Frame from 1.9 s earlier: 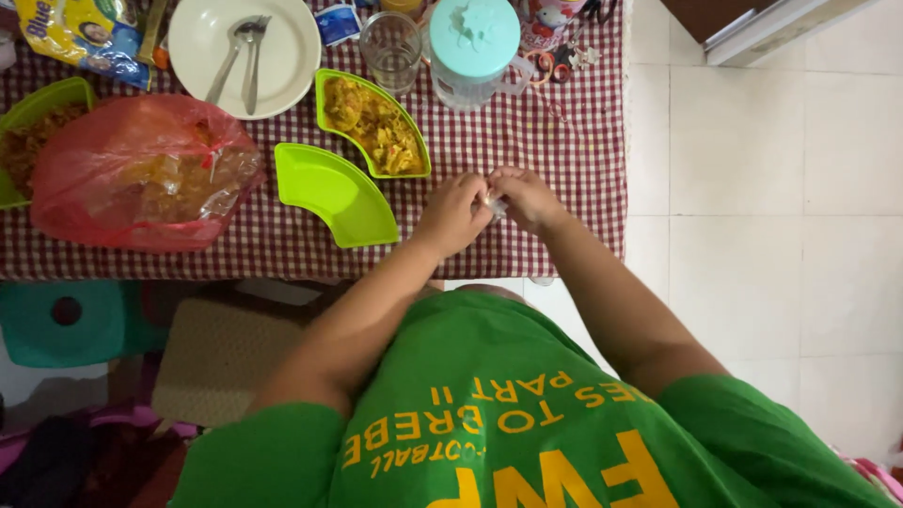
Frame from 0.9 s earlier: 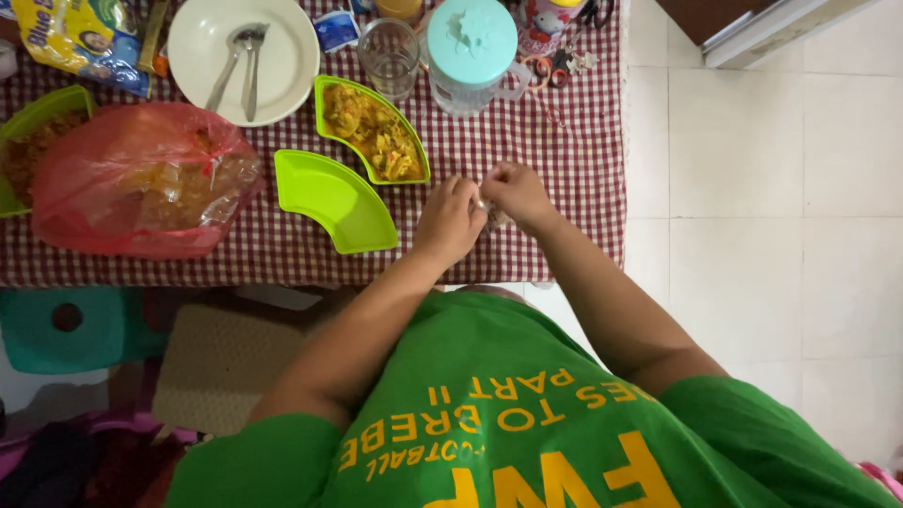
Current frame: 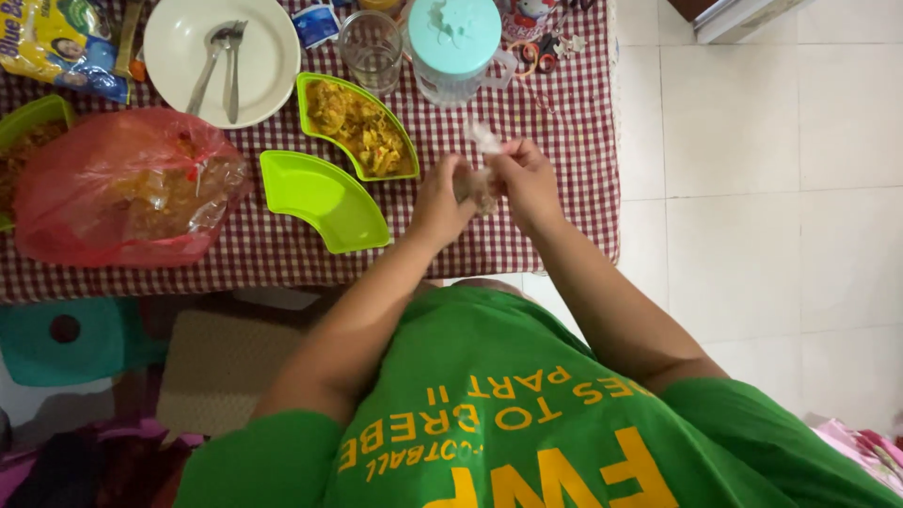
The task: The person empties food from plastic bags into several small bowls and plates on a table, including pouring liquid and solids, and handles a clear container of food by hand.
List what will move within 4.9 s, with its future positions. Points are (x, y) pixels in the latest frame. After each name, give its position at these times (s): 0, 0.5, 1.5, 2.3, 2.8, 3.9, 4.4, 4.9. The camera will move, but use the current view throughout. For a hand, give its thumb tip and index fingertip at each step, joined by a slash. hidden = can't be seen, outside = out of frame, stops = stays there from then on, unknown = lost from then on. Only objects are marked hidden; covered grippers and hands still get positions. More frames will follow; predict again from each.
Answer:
small clear bag of greens: (483, 181) (465, 197) (462, 170) (419, 213) (406, 199) (382, 157) (352, 167) (348, 161)
left hand: (480, 196)/(467, 171) (475, 183)/(472, 176) (496, 219)/(483, 195) (395, 193)/(424, 190) (382, 189)/(438, 199) (365, 163)/(364, 164) (342, 176)/(345, 168) (351, 192)/(351, 173)
right hand: (490, 158)/(498, 155) (483, 196)/(489, 190) (496, 163)/(490, 178) (426, 195)/(436, 171) (412, 173)/(408, 166) (405, 211)/(397, 180) (385, 198)/(393, 187) (373, 201)/(385, 180)

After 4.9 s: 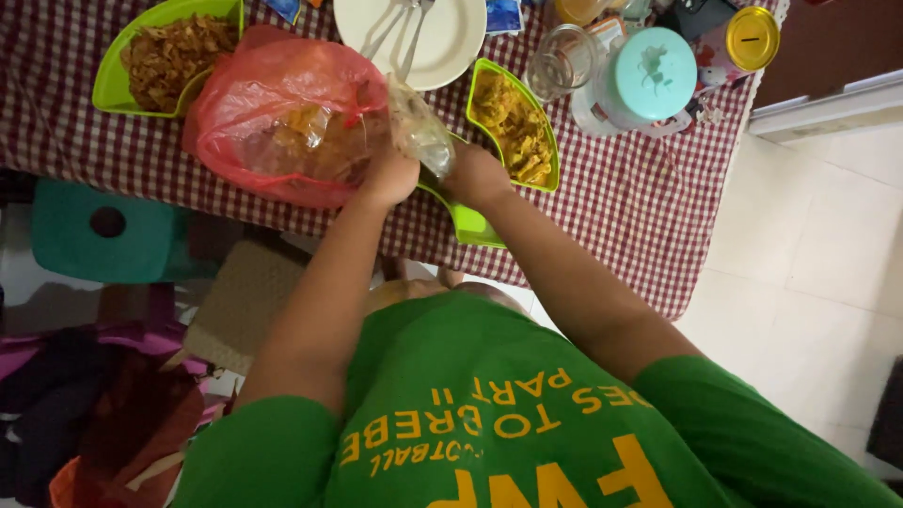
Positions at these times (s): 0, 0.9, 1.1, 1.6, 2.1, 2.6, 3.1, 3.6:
small clear bag of greens: (420, 130) (459, 169) (460, 150) (448, 170) (474, 137) (490, 129) (496, 118) (487, 102)
left hand: (415, 161)/(418, 142) (431, 172)/(426, 146) (438, 170)/(429, 142) (441, 167)/(432, 130) (468, 123)/(460, 115) (482, 85)/(485, 60) (489, 42)/(484, 44) (464, 20)/outside
right hand: (434, 176)/(448, 159) (492, 206)/(500, 204) (486, 195)/(492, 190) (493, 196)/(499, 205) (487, 176)/(495, 173) (509, 173)/(509, 173) (509, 184)/(506, 147) (507, 162)/(503, 157)

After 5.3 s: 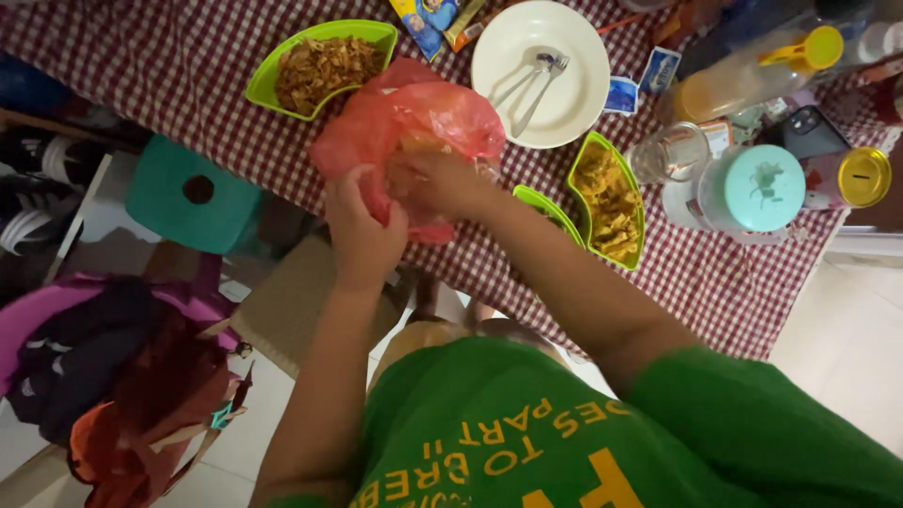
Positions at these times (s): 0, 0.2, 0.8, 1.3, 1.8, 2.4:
red plastic bag: (405, 138) (401, 143) (403, 140) (381, 163) (384, 186) (414, 137)
large clear bag of fried food: (427, 152) (435, 160) (448, 190) (458, 143) (470, 135) (585, 98)
left hand: (392, 202)/(371, 164) (427, 203)/(438, 188) (400, 224)/(400, 166) (403, 182)/(390, 157) (433, 163)/(390, 122) (317, 184)/(326, 167)
right hand: (407, 190)/(399, 183) (452, 203)/(448, 181) (510, 183)/(494, 171) (516, 142)/(504, 130) (526, 165)/(512, 112) (591, 155)/(615, 90)

